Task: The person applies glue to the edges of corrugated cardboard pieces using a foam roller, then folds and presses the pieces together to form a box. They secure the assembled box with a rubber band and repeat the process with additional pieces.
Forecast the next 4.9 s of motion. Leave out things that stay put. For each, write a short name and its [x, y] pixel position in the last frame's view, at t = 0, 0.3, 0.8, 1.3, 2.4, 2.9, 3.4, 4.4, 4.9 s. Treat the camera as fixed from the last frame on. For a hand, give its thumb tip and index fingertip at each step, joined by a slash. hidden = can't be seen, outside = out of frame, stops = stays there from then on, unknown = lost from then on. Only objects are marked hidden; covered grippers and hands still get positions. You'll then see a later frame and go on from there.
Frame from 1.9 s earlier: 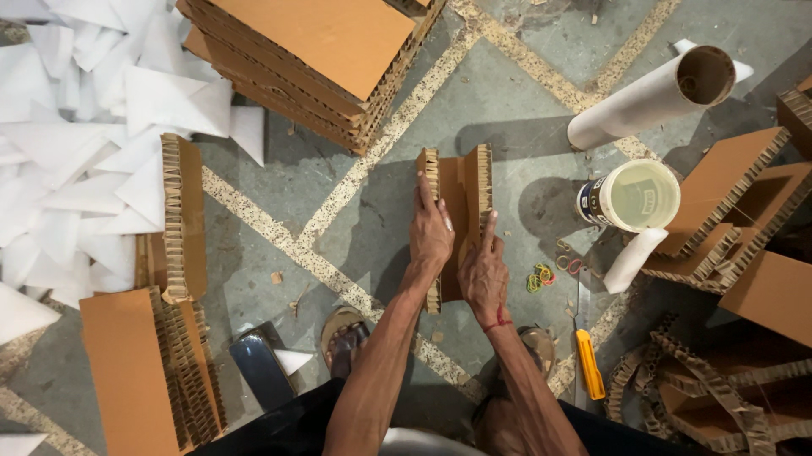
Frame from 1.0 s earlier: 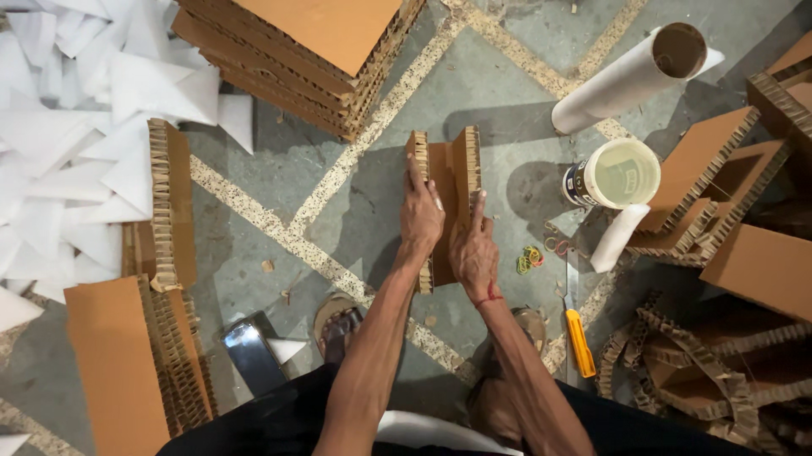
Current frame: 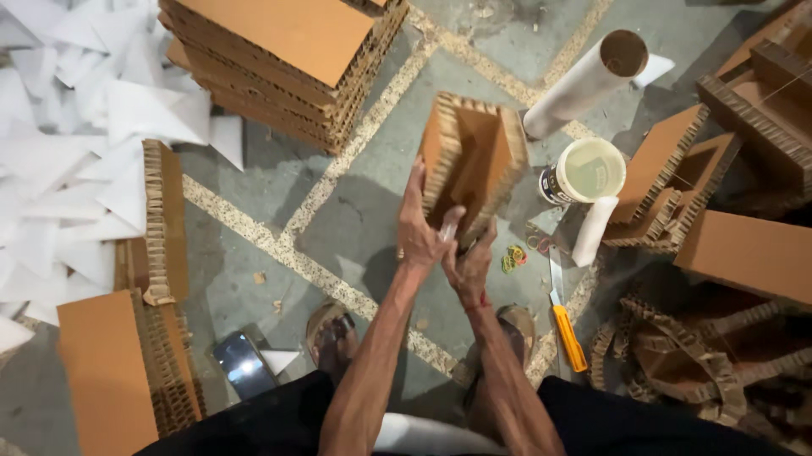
folded U-shaped honeycomb cardboard piece: [469, 165] [466, 191] [461, 210] [454, 198] [467, 197] [464, 195] [448, 195] stops
thin yellow rubber band: hidden hidden hidden hidden hidden [563, 203] [394, 260] [390, 252] [410, 256]
left hand: [458, 207]/[416, 163] [454, 240]/[413, 195] [484, 267]/[411, 238] [467, 257]/[402, 226] [477, 256]/[418, 215] [476, 252]/[408, 209] [428, 256]/[397, 212] [415, 252]/[367, 231] [410, 261]/[398, 245]
right hand: [454, 235]/[494, 211] [448, 251]/[477, 237] [451, 267]/[461, 271] [542, 253]/[545, 248] [552, 223]/[554, 217] [561, 201]/[561, 201] [409, 259]/[403, 251] [401, 254]/[397, 243] [422, 255]/[420, 242]

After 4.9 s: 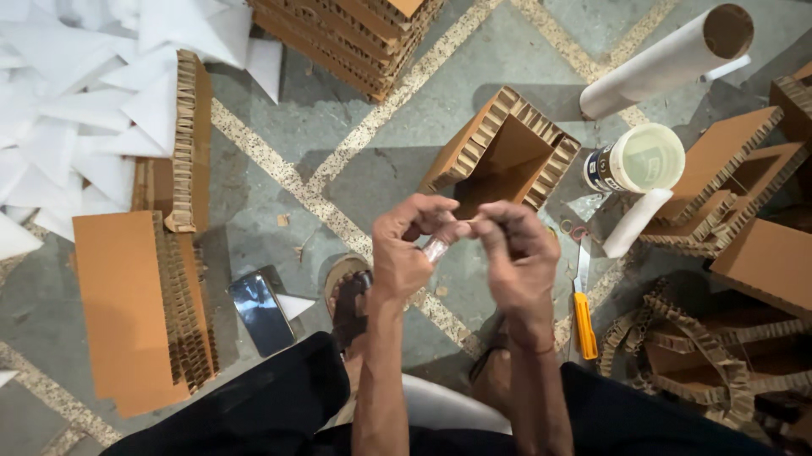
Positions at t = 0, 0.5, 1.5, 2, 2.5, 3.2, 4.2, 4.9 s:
folded U-shaped honeycomb cardboard piece: [504, 155] [504, 155] [504, 155] [504, 155] [511, 167] [551, 165] [540, 165] [528, 165]
thin yellow rubber band: [467, 222] [477, 179] [535, 132] [506, 165] [493, 206] hidden hidden hidden
left hand: [465, 227]/[455, 208] [392, 189]/[416, 102] [440, 117]/[500, 33] [428, 174]/[457, 99] [439, 205]/[470, 113] [573, 187]/[554, 39] [563, 181]/[564, 52] [558, 176]/[558, 50]
right hand: [482, 223]/[483, 209] [543, 235]/[562, 179] [573, 215]/[617, 115] [538, 223]/[556, 140] [532, 218]/[553, 139] [537, 219]/[546, 161] [510, 234]/[514, 224] [499, 207]/[501, 201]

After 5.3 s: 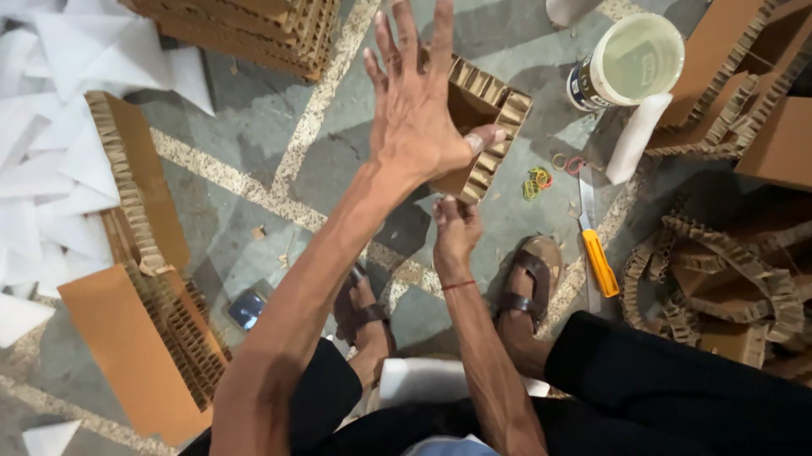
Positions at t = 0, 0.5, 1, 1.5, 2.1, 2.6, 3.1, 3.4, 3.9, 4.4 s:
folded U-shaped honeycomb cardboard piece: [472, 127] [460, 127] [418, 174] [412, 159] [412, 149] [405, 145] [409, 159] [410, 163] [409, 159] [411, 156]
left hand: [496, 136]/[436, 3] [445, 100]/[394, 3] [395, 174]/[386, 130] [391, 167]/[378, 169] [404, 192]/[378, 138] [401, 198]/[378, 143] stops
right hand: [448, 199]/[452, 195] [444, 177]/[452, 171] [437, 192]/[462, 168] [434, 185]/[463, 161] [431, 187]/[462, 161] [428, 185]/[456, 163] [430, 191]/[462, 169] [422, 194]/[461, 173] [428, 189]/[459, 167] [428, 189]/[461, 166]

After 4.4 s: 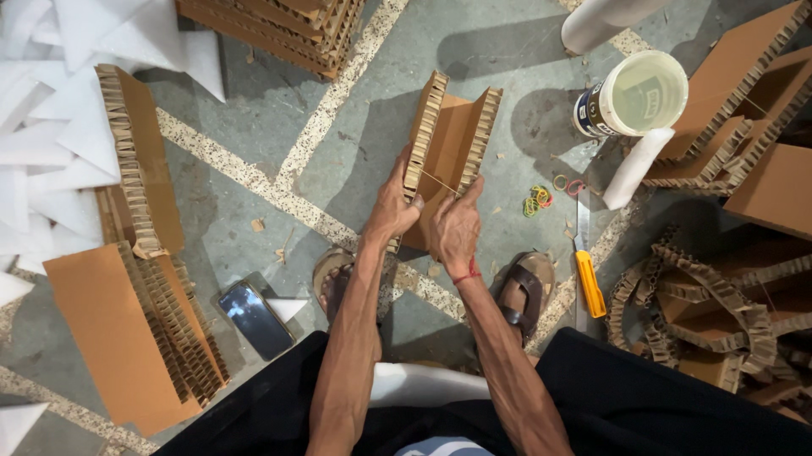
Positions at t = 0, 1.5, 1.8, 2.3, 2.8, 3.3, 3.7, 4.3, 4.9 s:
folded U-shaped honeycomb cardboard piece: [445, 162] [446, 164] [448, 161] [448, 156] [449, 164] [453, 156] [450, 157] [552, 103] outside
thin yellow rubber band: [439, 182] [439, 182] [439, 182] [439, 182] [439, 182] [439, 182] [439, 182] [566, 130] hidden
left hand: [421, 197]/[405, 147] [421, 192]/[406, 141] [419, 195]/[406, 144] [418, 194]/[404, 141] [430, 189]/[410, 142] [424, 204]/[411, 161] [423, 199]/[410, 159] [509, 206]/[472, 134] [492, 169]/[471, 117]
right hand: [450, 195]/[484, 175] [480, 172]/[490, 160] [458, 181]/[485, 163] [458, 175]/[486, 155] [455, 182]/[501, 165] [452, 216]/[483, 193] [452, 214]/[482, 192] [542, 203]/[570, 178] outside

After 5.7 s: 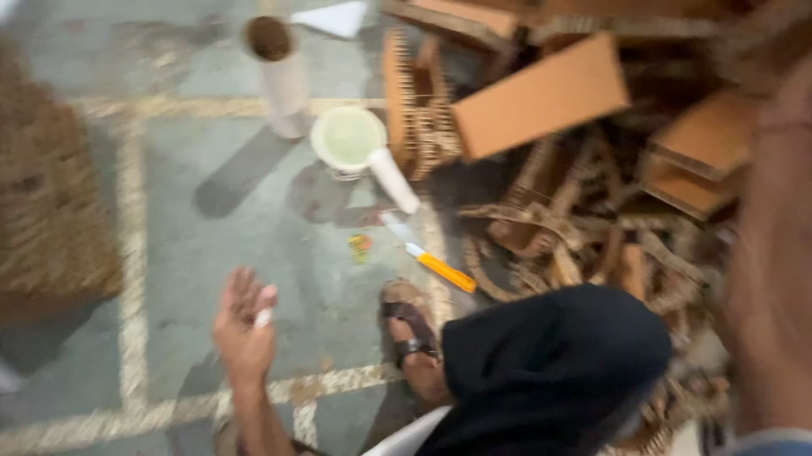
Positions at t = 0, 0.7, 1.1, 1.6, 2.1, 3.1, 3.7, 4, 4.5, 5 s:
scored three-panel cardboard sheet: hidden outside outside [35, 268] [184, 313] [156, 360] [90, 402] [106, 391] [212, 297] [258, 284]
scored three-panel cardboard sheet: hidden hidden hidden hidden [204, 295] hidden hidden hidden [130, 373] [130, 373]
left hand: [270, 292]/[241, 269] [200, 289]/[193, 281] [175, 312]/[171, 304] [86, 372]/[91, 352] [162, 414]/[134, 401] [175, 398]/outside [90, 446]/outside [106, 447]/outside [172, 374]/[162, 364] [230, 345]/[221, 339]
right hand: outside [39, 187]/[85, 161] [25, 181]/[36, 186] [170, 304]/[176, 299] [281, 310]/[275, 311] [258, 342]/[273, 304] [217, 398]/[232, 376] [251, 369]/[254, 358] [352, 274]/[339, 273] [420, 198]/[405, 206]

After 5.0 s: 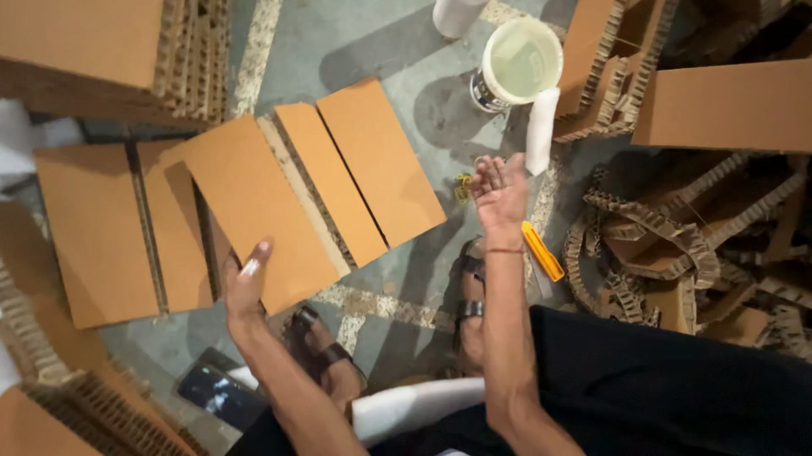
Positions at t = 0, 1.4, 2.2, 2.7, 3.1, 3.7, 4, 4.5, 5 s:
scored three-panel cardboard sheet: [311, 190] [317, 182] [324, 180] [327, 172] [328, 169] [319, 170] [323, 170] [328, 184] [335, 190]
white foam glue applicator stick: [542, 130] [520, 70] [590, 63] [560, 102] [475, 182] [444, 226] [418, 193] [355, 107] [387, 127]
left hand: [267, 247]/[258, 234] [266, 244]/[285, 231] [278, 242]/[294, 229] [290, 234]/[302, 230] [302, 235]/[306, 215] [292, 231]/[306, 217] [298, 238]/[314, 218] [308, 250]/[321, 233] [313, 256]/[325, 236]
right hand: [520, 157]/[493, 158] [509, 74]/[526, 63] [593, 55]/[589, 64] [567, 88]/[568, 101] [468, 184]/[469, 168] [413, 240]/[419, 230] [378, 188]/[386, 179] [318, 114]/[324, 101] [353, 130]/[360, 121]

